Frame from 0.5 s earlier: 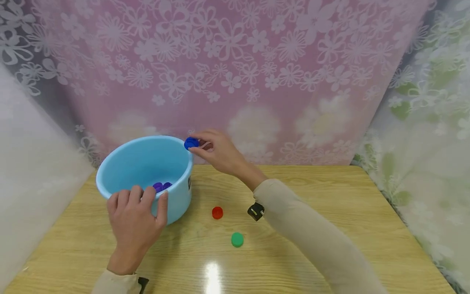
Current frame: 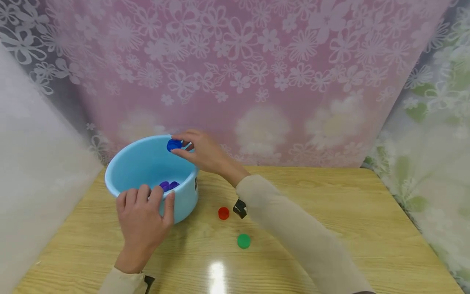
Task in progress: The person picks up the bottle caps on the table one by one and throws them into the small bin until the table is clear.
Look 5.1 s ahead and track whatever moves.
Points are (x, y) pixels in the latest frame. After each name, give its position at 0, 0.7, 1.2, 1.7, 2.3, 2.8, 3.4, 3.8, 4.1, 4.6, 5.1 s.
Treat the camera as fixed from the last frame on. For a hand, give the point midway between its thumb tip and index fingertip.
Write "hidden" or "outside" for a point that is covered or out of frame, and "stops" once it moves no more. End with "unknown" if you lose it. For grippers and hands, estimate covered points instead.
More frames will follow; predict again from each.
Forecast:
blue bottle cap: (174, 145) (167, 157) (168, 158) (167, 158) hidden hidden hidden hidden hidden hidden hidden
right hand: (178, 146) (170, 156) (172, 158) (171, 158) (173, 156) (199, 160) (243, 223) (245, 246) (247, 249) (247, 249) (247, 243)

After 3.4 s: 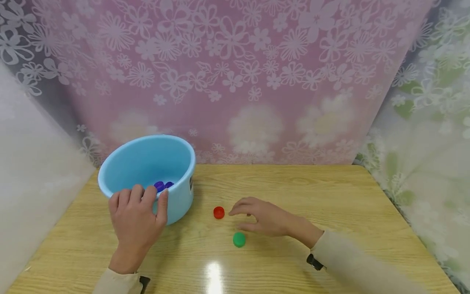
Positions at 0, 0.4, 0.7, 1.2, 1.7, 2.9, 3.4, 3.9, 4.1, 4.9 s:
green bottle cap: (239, 239) (239, 239) (240, 243) (240, 244) (239, 240) (220, 173) (199, 149) (172, 152) (163, 154) (161, 158)
right hand: (238, 221) (240, 244) (242, 246) (242, 246) (242, 241) (223, 174) (203, 151) (175, 153) (165, 156) (162, 160)

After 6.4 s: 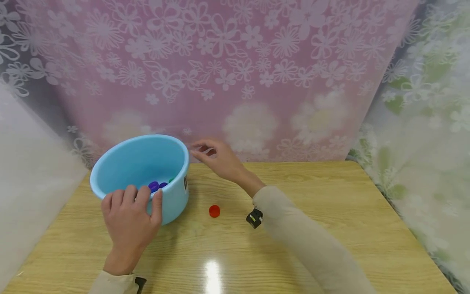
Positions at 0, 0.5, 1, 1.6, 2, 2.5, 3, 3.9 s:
red bottle cap: (214, 211) (214, 211) (214, 211) (215, 211) (215, 210) (216, 210) (216, 210) (225, 178)
right hand: (197, 151) (215, 171) (217, 202) (217, 211) (217, 212) (218, 211) (218, 211) (228, 179)

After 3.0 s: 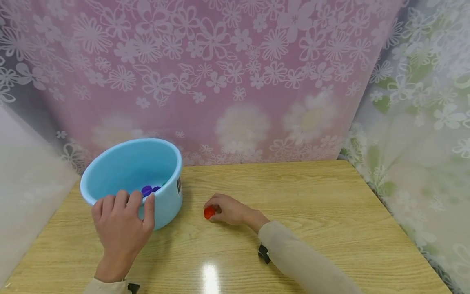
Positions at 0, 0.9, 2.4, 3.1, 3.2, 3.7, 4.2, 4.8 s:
red bottle cap: (209, 212) (217, 180) (187, 135) (154, 143) (152, 145) (148, 154) (148, 156) (158, 178)
right hand: (212, 214) (220, 181) (191, 136) (160, 145) (158, 146) (153, 156) stops

